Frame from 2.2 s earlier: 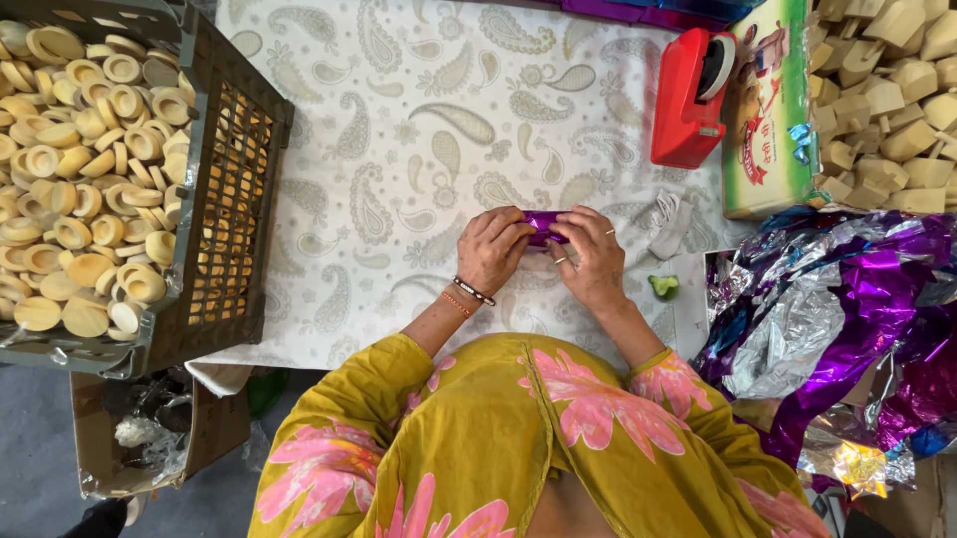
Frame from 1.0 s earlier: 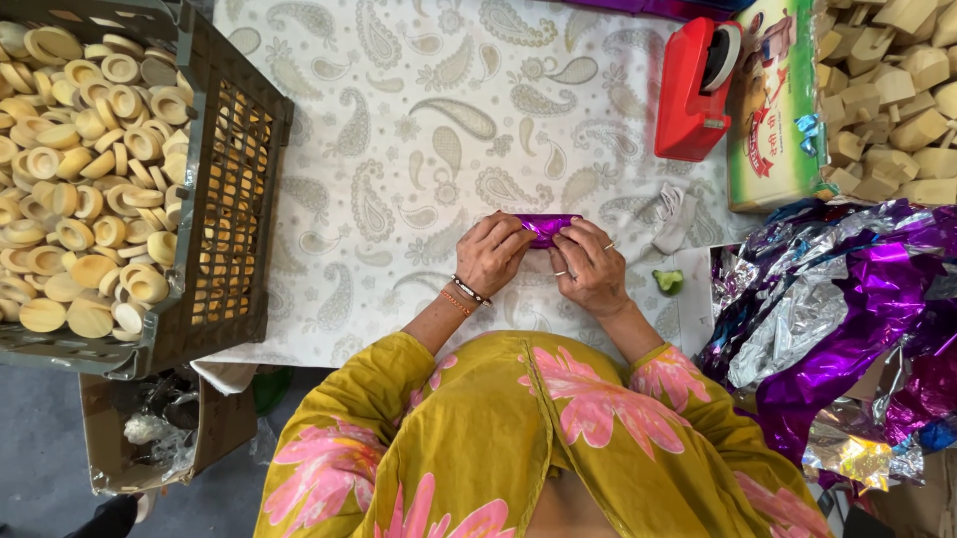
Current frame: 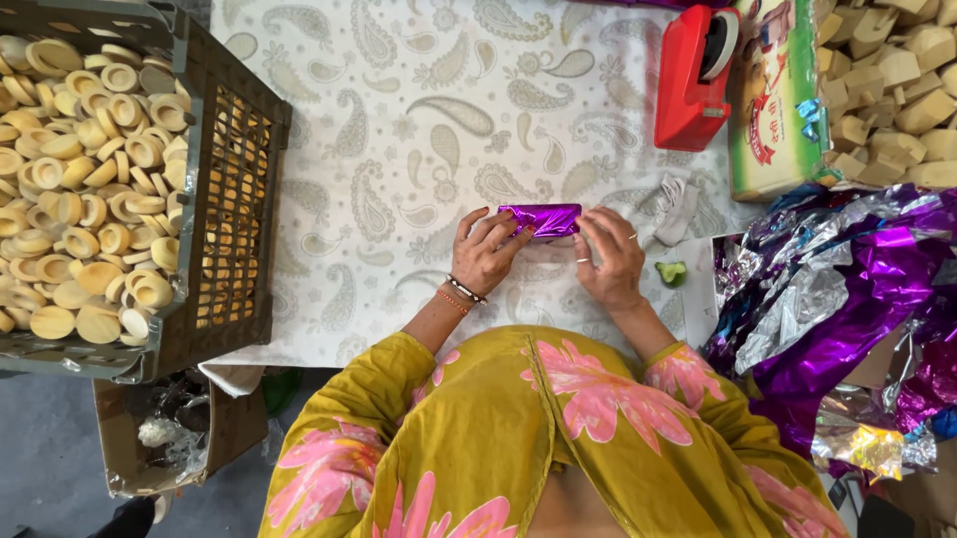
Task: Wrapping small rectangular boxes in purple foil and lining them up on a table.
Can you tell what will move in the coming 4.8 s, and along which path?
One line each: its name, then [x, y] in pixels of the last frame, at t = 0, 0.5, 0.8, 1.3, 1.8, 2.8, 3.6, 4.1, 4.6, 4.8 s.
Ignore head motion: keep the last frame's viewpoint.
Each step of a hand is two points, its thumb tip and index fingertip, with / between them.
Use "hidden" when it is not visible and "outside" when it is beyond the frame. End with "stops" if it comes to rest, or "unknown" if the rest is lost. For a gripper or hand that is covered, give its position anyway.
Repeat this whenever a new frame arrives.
small box wrapped in purple foil: [540, 221] [542, 221] [542, 220] [540, 206] [542, 220] [540, 200] [548, 201] stops
left hand: [510, 239]/[530, 229] [512, 240]/[528, 229] [520, 241]/[530, 230] [523, 190]/[532, 165] [522, 183]/[530, 170] [522, 206]/[530, 190] [522, 214]/[541, 200] stops
right hand: [576, 236]/[579, 219] [568, 238]/[561, 223] [563, 240]/[560, 225] [568, 185]/[567, 164] [572, 174]/[565, 169] [571, 200]/[568, 186] [650, 143]/[649, 142] [721, 89]/[720, 91] [709, 88]/[713, 91] [712, 90]/[714, 90]

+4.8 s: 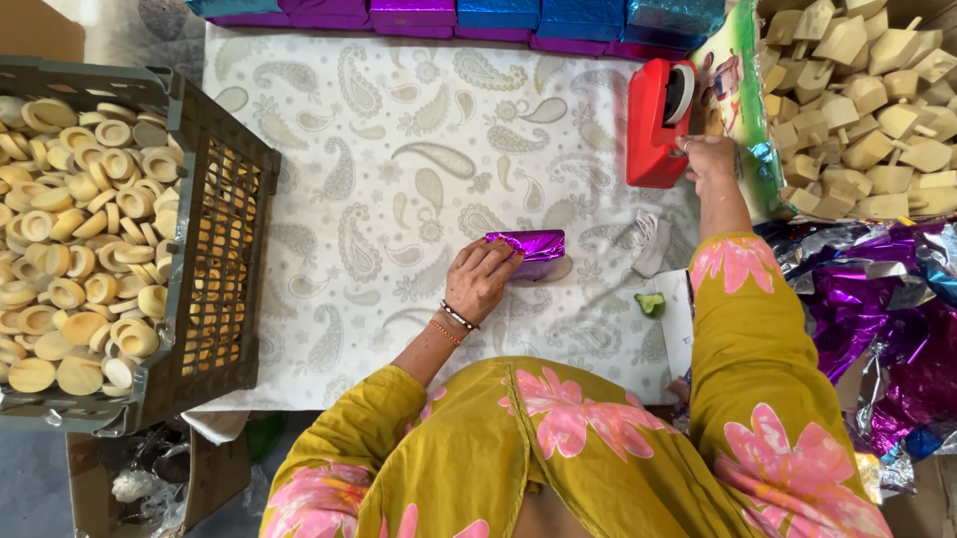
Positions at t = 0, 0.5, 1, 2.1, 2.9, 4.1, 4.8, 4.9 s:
left hand: [502, 267]/[518, 253] [501, 266]/[519, 253] [501, 267]/[518, 254] [501, 266]/[517, 253] [499, 267]/[516, 254] [499, 282]/[516, 267] stops
right hand: [678, 138]/[679, 138] [678, 155]/[679, 150] [672, 165]/[675, 162] [691, 173]/[685, 176] [673, 166]/[673, 170] [544, 267]/[543, 268] [536, 271]/[541, 283] [535, 271]/[542, 286]

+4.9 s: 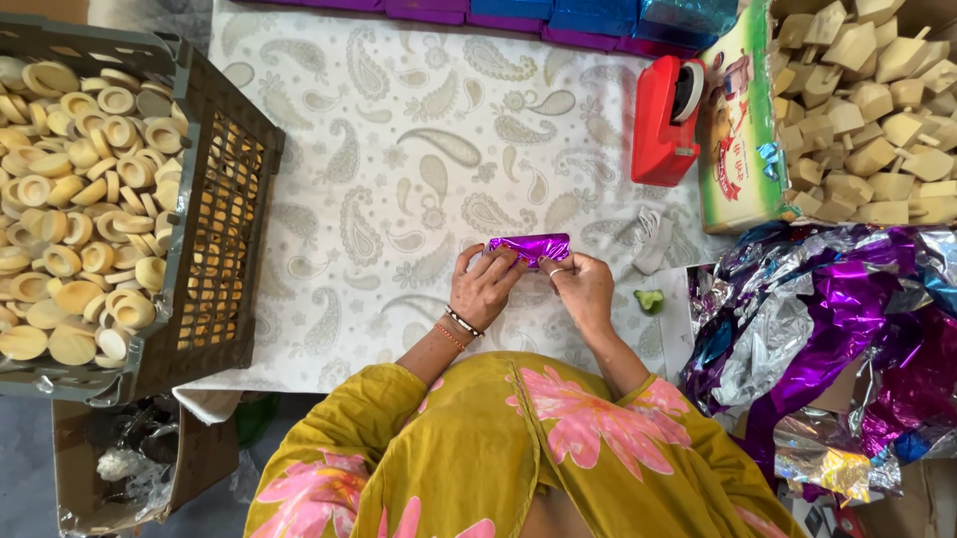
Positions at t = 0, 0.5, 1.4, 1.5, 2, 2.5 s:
left hand: [505, 274]/[524, 259] [507, 270]/[523, 255] [509, 268]/[520, 256] [508, 269]/[519, 255] [508, 275]/[490, 226] [515, 273]/[498, 245]
right hand: [544, 259]/[550, 274] [547, 260]/[554, 272] [564, 266]/[573, 246] [553, 269]/[559, 239] [554, 273]/[543, 243] [578, 262]/[586, 241]

